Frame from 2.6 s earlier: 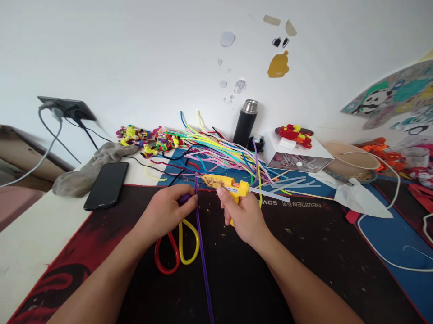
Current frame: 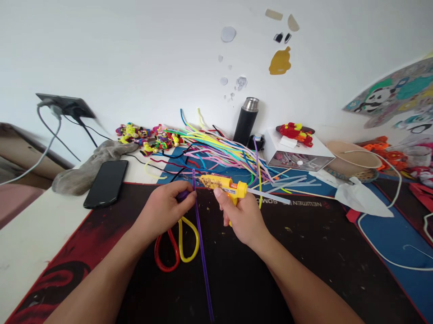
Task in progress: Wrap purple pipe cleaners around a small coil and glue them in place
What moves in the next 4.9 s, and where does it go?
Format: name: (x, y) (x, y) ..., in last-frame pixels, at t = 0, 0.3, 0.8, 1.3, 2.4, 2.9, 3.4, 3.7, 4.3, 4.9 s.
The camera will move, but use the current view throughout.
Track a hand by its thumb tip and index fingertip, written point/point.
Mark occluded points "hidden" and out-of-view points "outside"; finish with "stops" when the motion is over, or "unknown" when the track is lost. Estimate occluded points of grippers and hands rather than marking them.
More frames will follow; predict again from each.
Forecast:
yellow hot glue gun: (229, 188) (228, 188) (228, 189) (227, 189) (225, 189) (208, 209) (201, 211) (197, 214) stops
long purple pipe cleaner: (202, 248) (202, 247) (202, 246) (202, 246) (198, 235) (190, 210) (189, 238) (194, 242) (204, 248) (201, 250)
small yellow and purple pipe cleaner coil: (183, 194) (182, 195) (182, 194) (183, 194) (177, 192) (168, 184) (174, 196) (182, 203) (196, 216) (195, 225)
left hand: (196, 193)/(190, 201) (196, 193)/(191, 201) (196, 192)/(190, 202) (195, 192)/(189, 202) (191, 190)/(187, 197) (178, 174)/(174, 186) (188, 186)/(182, 197) (195, 192)/(190, 204) (212, 211)/(204, 215) (210, 217)/(205, 225)
right hand: (214, 189)/(223, 212) (213, 188)/(223, 210) (213, 188)/(223, 210) (212, 189)/(222, 211) (212, 189)/(217, 205) (201, 212)/(210, 211) (208, 219)/(205, 206) (207, 204)/(203, 203) (205, 196)/(204, 198) (203, 205)/(202, 208)

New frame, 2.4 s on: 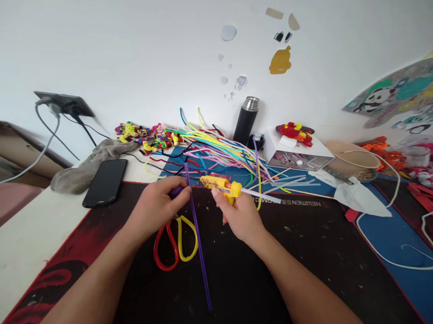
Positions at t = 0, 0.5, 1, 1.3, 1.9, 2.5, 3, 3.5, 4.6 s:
yellow hot glue gun: (225, 188) (207, 208) (200, 210) (196, 213) stops
long purple pipe cleaner: (198, 234) (189, 209) (188, 237) (193, 241) (203, 247) (200, 249) (209, 246) (209, 246) (224, 247)
small yellow and purple pipe cleaner coil: (177, 191) (167, 183) (174, 195) (181, 202) (195, 215) (195, 224) (190, 179) (197, 184) (198, 183)
left hand: (190, 189)/(186, 197) (178, 173)/(174, 185) (187, 185)/(181, 196) (195, 191)/(190, 203) (211, 210)/(203, 214) (209, 216)/(204, 224) (190, 177)/(194, 172) (203, 187)/(203, 179) (202, 185)/(202, 176)
right hand: (212, 188)/(216, 204) (200, 211)/(209, 210) (207, 218)/(205, 205) (207, 203)/(202, 202) (204, 195)/(203, 198) (202, 204)/(201, 207) (210, 194)/(215, 202) (204, 198)/(211, 204) (205, 203)/(213, 210)

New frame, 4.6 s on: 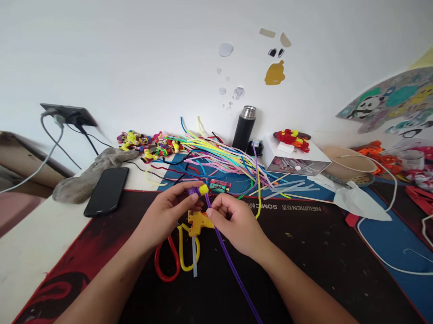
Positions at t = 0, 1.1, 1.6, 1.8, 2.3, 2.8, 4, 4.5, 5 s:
small yellow and purple pipe cleaner coil: (200, 191) (204, 197) (203, 198) (203, 198) (203, 199) (201, 201) (205, 203) stops
left hand: (203, 193)/(203, 184) (208, 199)/(209, 191) (209, 199)/(209, 194) (210, 200)/(209, 194) (209, 199)/(209, 196) (207, 197)/(206, 196) (209, 200)/(206, 199) (209, 204)/(211, 198) (211, 205)/(210, 201)
right hand: (207, 211)/(215, 217) (207, 214)/(211, 219) (206, 214)/(211, 219) (206, 216)/(210, 221) (205, 217)/(210, 222) (202, 218)/(205, 222) (201, 209)/(204, 207) (204, 207)/(208, 207) (202, 209)/(209, 209)

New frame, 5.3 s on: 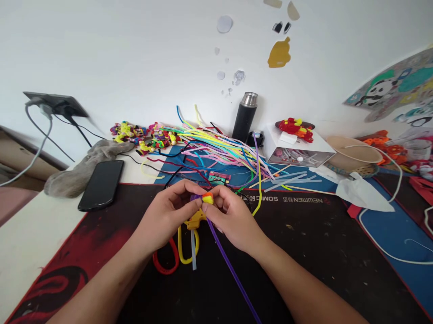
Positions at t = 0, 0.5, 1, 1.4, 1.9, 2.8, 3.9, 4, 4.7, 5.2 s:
long purple pipe cleaner: (224, 255) (221, 254) (232, 253) (232, 254) (236, 256) (241, 255) (244, 254) (244, 255) (253, 258) (252, 259)
small yellow and purple pipe cleaner coil: (204, 198) (195, 190) (198, 190) (198, 192) (197, 195) (199, 198) (200, 200) (200, 200) (199, 208) (199, 207)
left hand: (209, 198)/(206, 196) (196, 189)/(194, 184) (198, 189)/(193, 181) (200, 190)/(194, 183) (197, 192)/(194, 183) (195, 196)/(196, 186) (197, 199)/(196, 188) (197, 200)/(196, 189) (196, 206)/(196, 196) (197, 205)/(198, 193)
right hand: (197, 205)/(206, 205) (192, 205)/(197, 203) (194, 205)/(201, 214) (194, 206)/(202, 214) (197, 205)/(206, 215) (201, 204)/(206, 211) (203, 205)/(207, 212) (203, 205)/(205, 212) (195, 210)/(208, 213) (195, 210)/(208, 213)

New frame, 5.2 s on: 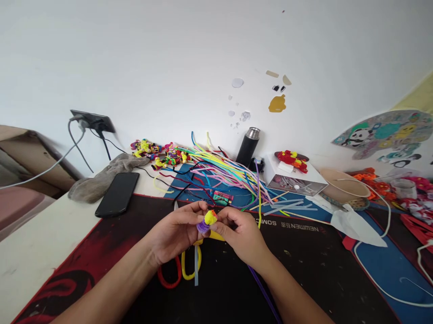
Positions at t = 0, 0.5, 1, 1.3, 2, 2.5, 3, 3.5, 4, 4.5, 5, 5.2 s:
long purple pipe cleaner: (252, 273) (254, 273) (255, 273) (256, 274) (257, 276) (258, 278) stops

